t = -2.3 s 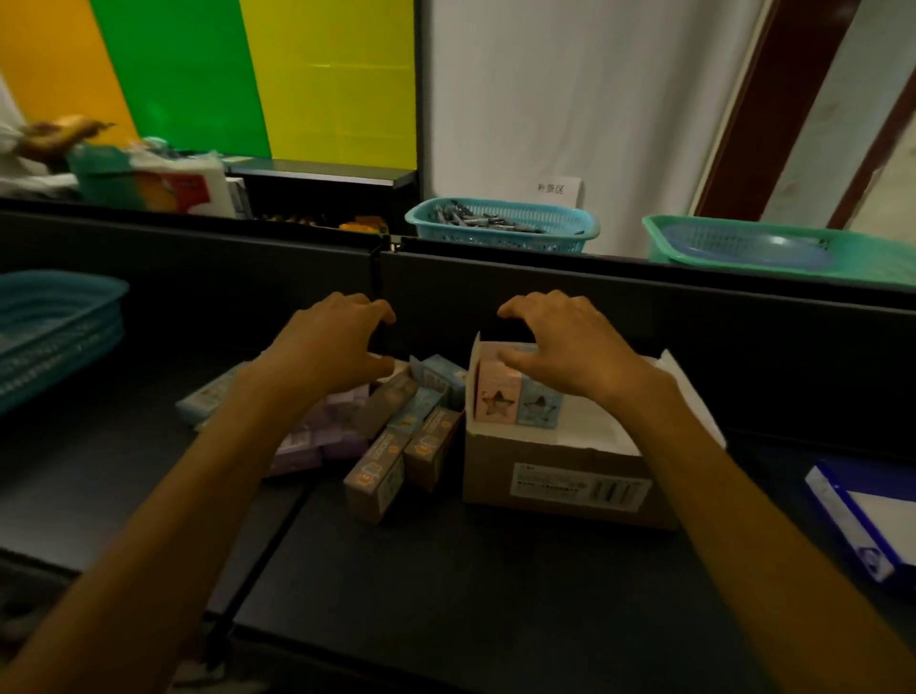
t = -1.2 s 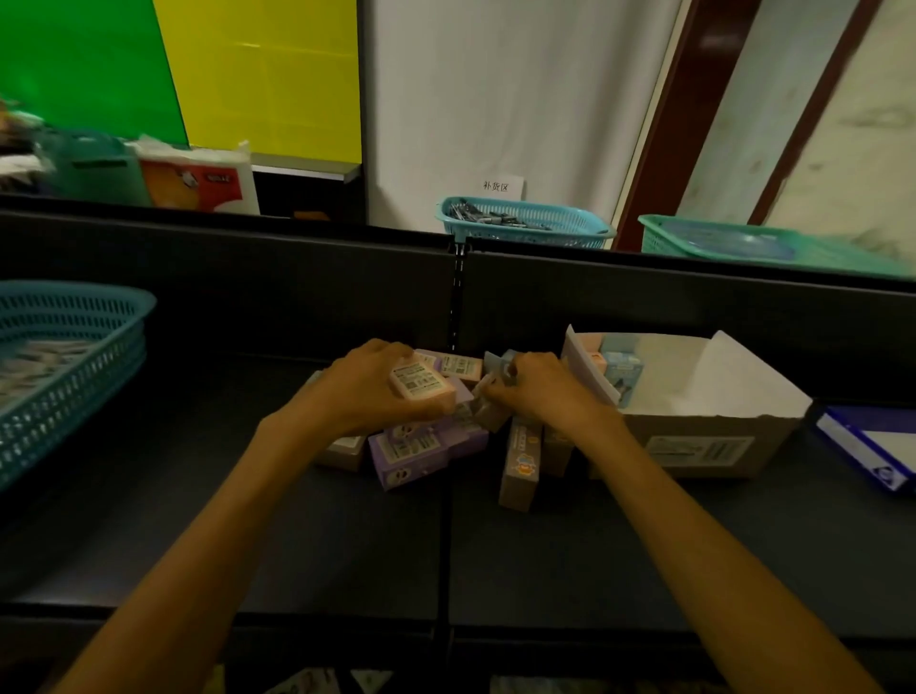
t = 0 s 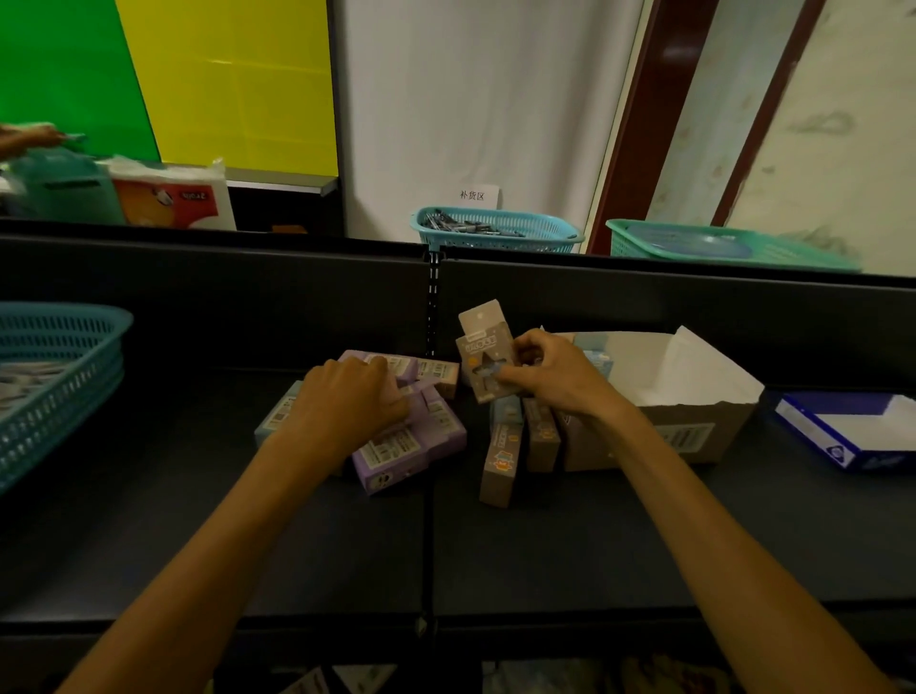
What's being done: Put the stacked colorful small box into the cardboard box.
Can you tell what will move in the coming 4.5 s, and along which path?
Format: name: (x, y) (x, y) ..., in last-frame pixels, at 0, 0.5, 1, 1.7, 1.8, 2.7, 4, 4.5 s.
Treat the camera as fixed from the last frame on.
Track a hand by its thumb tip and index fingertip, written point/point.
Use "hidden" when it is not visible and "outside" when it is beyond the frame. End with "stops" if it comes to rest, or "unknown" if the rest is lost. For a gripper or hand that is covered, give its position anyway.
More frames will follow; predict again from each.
small pink box: (402, 357) (405, 333) (573, 304) (613, 289) (619, 293) (616, 327) (579, 380) (579, 380)
small brown box: (488, 356) (561, 311) (680, 306) (643, 337) (640, 343) (623, 369) stops
left hand: (415, 395)/(385, 366) (416, 315)/(385, 299) (557, 302)/(544, 280) (602, 291)/(594, 280) (608, 303)/(597, 285) (609, 337)/(614, 282) (573, 345)/(568, 298) (457, 384)/(448, 334)
right hand: (494, 368)/(503, 346) (566, 328)/(573, 309) (680, 326)/(682, 280) (646, 348)/(637, 309) (639, 349)/(632, 318) (624, 363)/(613, 326) (650, 347)/(633, 304) (570, 336)/(549, 296)

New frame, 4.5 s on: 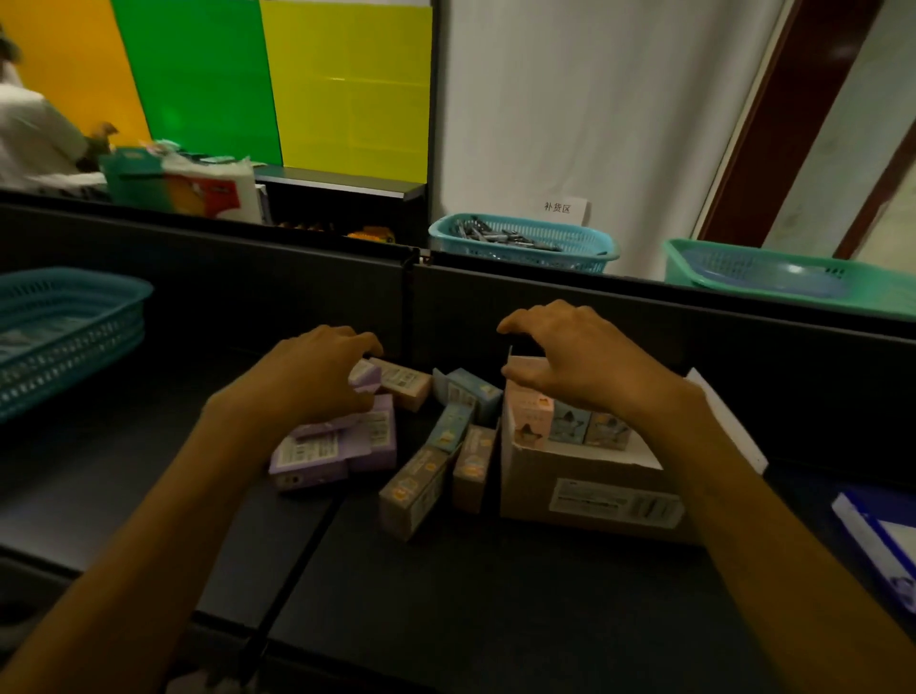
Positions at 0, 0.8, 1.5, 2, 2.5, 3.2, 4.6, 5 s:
small purple box: (332, 416) (336, 405) (324, 391) (349, 370) (452, 321) (658, 333) (664, 413) (661, 420)
small brown box: (414, 492) (414, 492) (418, 500) (439, 440) (628, 344) (744, 343) (725, 369) (726, 369)
left hand: (379, 397)/(388, 342) (335, 425)/(348, 381) (324, 419)/(321, 393) (344, 395)/(352, 356) (460, 330)/(452, 266) (661, 340)/(649, 295) (671, 401)/(688, 363) (664, 403)/(677, 376)
right hand: (499, 362)/(491, 314) (395, 419)/(408, 375) (378, 491)/(397, 453) (422, 458)/(446, 383) (616, 361)/(631, 317) (752, 345)/(759, 305) (743, 377)/(737, 338) (750, 376)/(735, 339)

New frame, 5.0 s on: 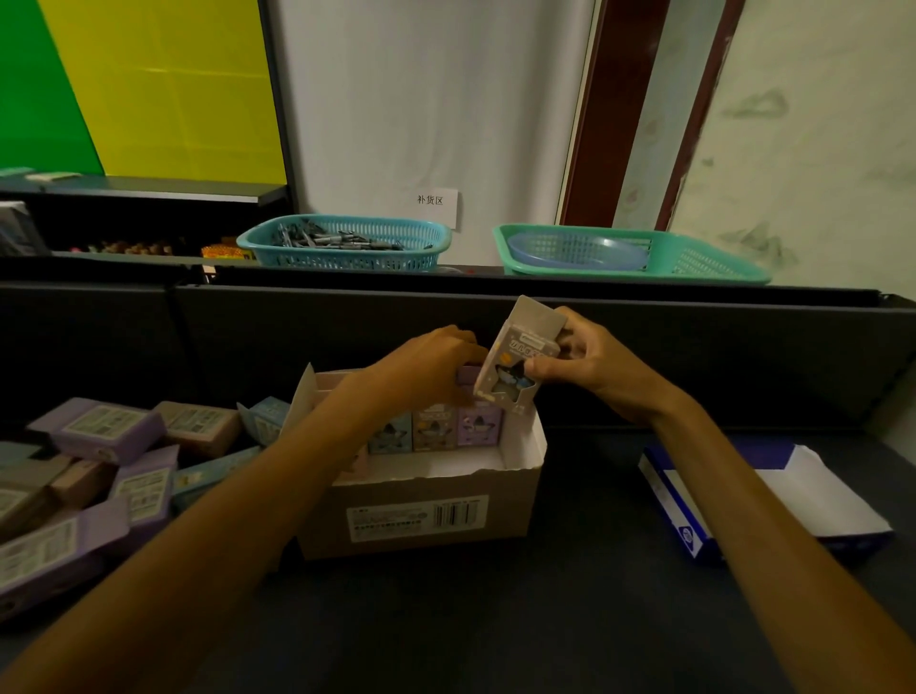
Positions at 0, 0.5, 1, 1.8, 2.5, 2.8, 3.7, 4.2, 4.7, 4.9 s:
small brown box: (518, 358) (500, 350) (436, 414) (438, 433) (430, 437) stops
small purple box: (43, 558) (43, 558) (43, 558) (43, 558) (43, 558) (43, 558) (52, 560) outside (15, 425) (74, 394)
small blue box: (212, 479) (212, 479) (212, 479) (212, 479) (212, 479) (212, 479) (187, 495) (133, 472) (181, 413) (223, 385)
left hand: (477, 400)/(489, 369) (424, 388)/(443, 337) (374, 404)/(388, 337) (362, 403)/(370, 339) (284, 397)/(289, 333) (133, 428)/(141, 351) (38, 606)/(90, 491) outside/(0, 426) (28, 449)/(28, 406) (83, 417)/(88, 371)
right hand: (527, 365)/(521, 326) (508, 356)/(509, 322) (435, 413)/(430, 376) (446, 428)/(438, 394) (399, 388)/(399, 335) (245, 393)/(256, 331) (164, 506)/(159, 455) (91, 487)/(113, 440) (173, 414)/(152, 393) (242, 384)/(201, 374)

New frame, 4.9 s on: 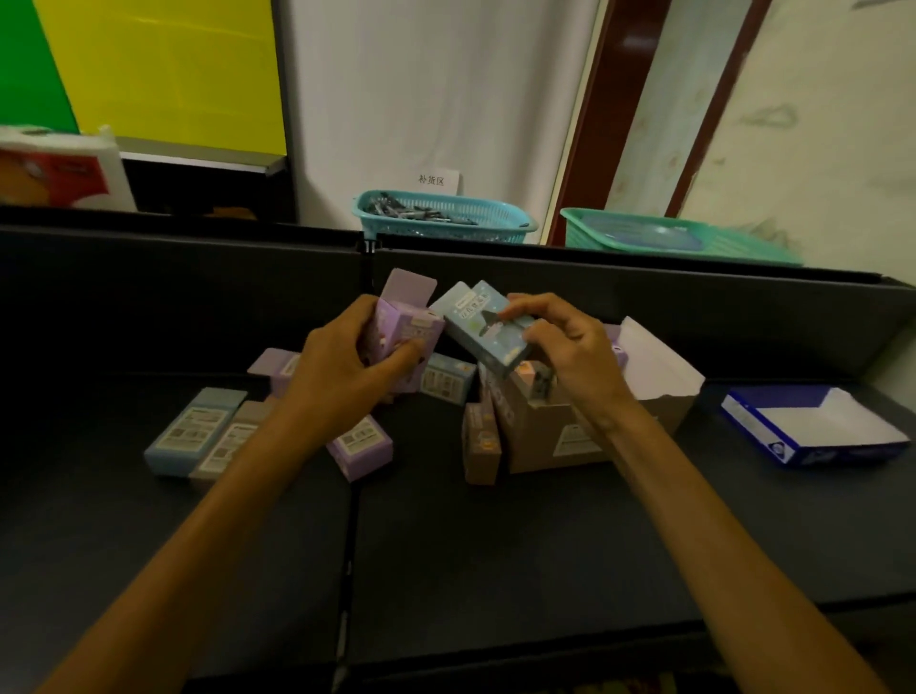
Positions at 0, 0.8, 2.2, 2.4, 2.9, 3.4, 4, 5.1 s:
small purple box: (404, 328) (634, 298) (626, 373) stops
small blue box: (487, 326) (693, 287) (703, 287) (699, 288) (607, 292) (566, 338) (562, 336) (552, 379)
left hand: (418, 345)/(407, 310) (628, 306)/(622, 269) (633, 368)/(630, 327) (613, 351)/(608, 309) (509, 331)/(502, 278) (476, 352)/(472, 293) stops
right hand: (523, 323)/(503, 314) (707, 299)/(707, 274) (717, 300)/(715, 278) (707, 298)/(714, 262) (617, 299)/(612, 272) (578, 344)/(570, 311) (571, 344)/(558, 310) (550, 370)/(538, 338)

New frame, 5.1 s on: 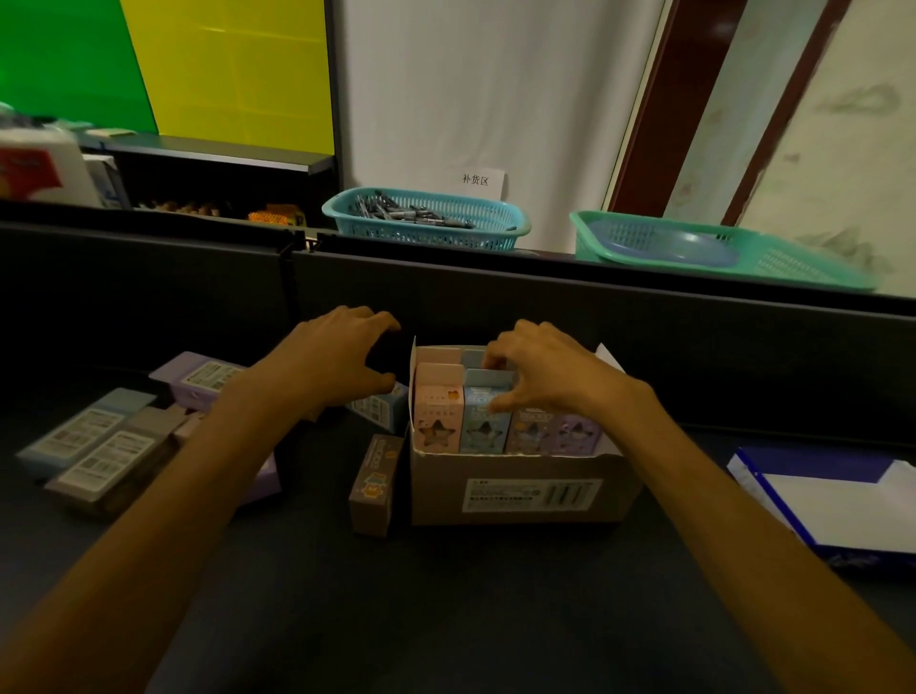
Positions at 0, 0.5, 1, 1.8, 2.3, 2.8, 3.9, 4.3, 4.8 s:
small brown box: (110, 465) (110, 465) (110, 465) (126, 458) (137, 454) (171, 460) (205, 374) (360, 328) (504, 365)
small purple box: (263, 478) (263, 478) (263, 478) (263, 478) (224, 465) (245, 462) (359, 363) (535, 355) (626, 358)
left hand: (397, 373)/(403, 310) (409, 382)/(411, 320) (414, 389)/(409, 326) (197, 444)/(186, 360) (104, 493)/(110, 410) (136, 499)/(146, 417) (177, 395)/(174, 351) (346, 346)/(339, 293) (518, 384)/(528, 305)
right hand: (484, 404)/(479, 363) (538, 422)/(522, 359) (555, 417)/(542, 363) (317, 391)/(313, 325) (197, 465)/(229, 406) (221, 508)/(247, 417) (321, 362)/(356, 344) (515, 347)/(537, 301) (621, 358)/(643, 319)

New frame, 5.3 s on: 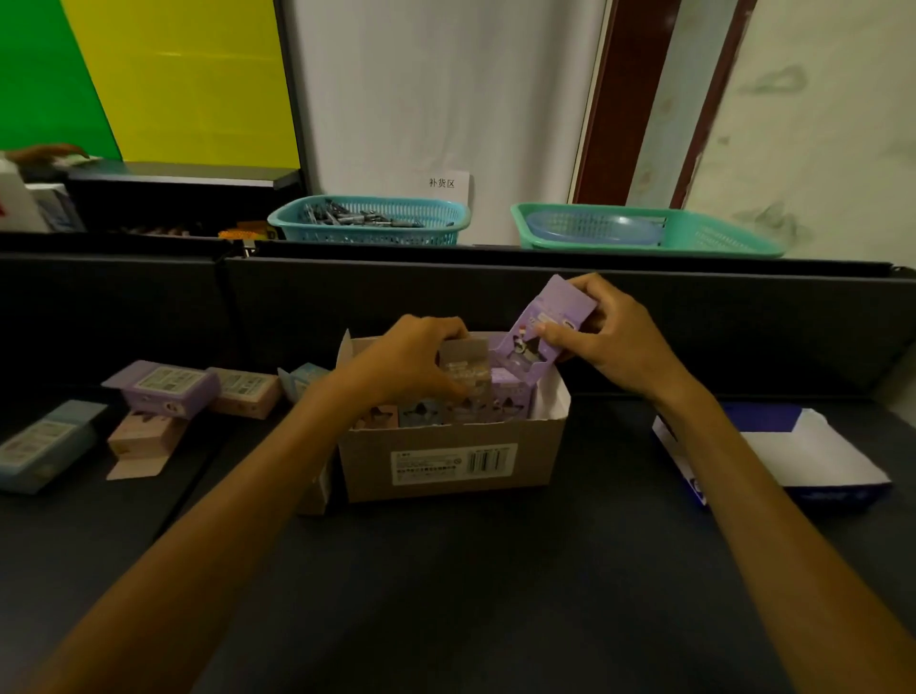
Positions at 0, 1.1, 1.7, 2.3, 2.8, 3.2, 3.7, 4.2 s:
small brown box: (465, 378) (471, 399) stops
small purple box: (542, 332) (519, 394) (519, 394) (514, 403) stops
small purple box: (167, 388) (167, 388) (167, 388) (167, 388) (167, 388) (172, 390) (166, 382) (105, 348)
small pink box: (243, 392) (243, 392) (243, 392) (243, 392) (243, 392) (243, 392) (247, 407) (250, 371)
left hand: (471, 394)/(474, 350) (477, 402)/(481, 374) (478, 404)/(484, 371) (306, 362)/(303, 302) (130, 401)/(137, 351) (141, 410)/(164, 353) (130, 403)/(149, 353) (77, 347)/(76, 322)
right hand: (538, 325)/(553, 295) (511, 408)/(504, 362) (505, 406)/(501, 365) (407, 356)/(403, 305) (193, 370)/(205, 324) (182, 403)/(219, 365) (191, 412)/(220, 373) (192, 394)/(223, 352)

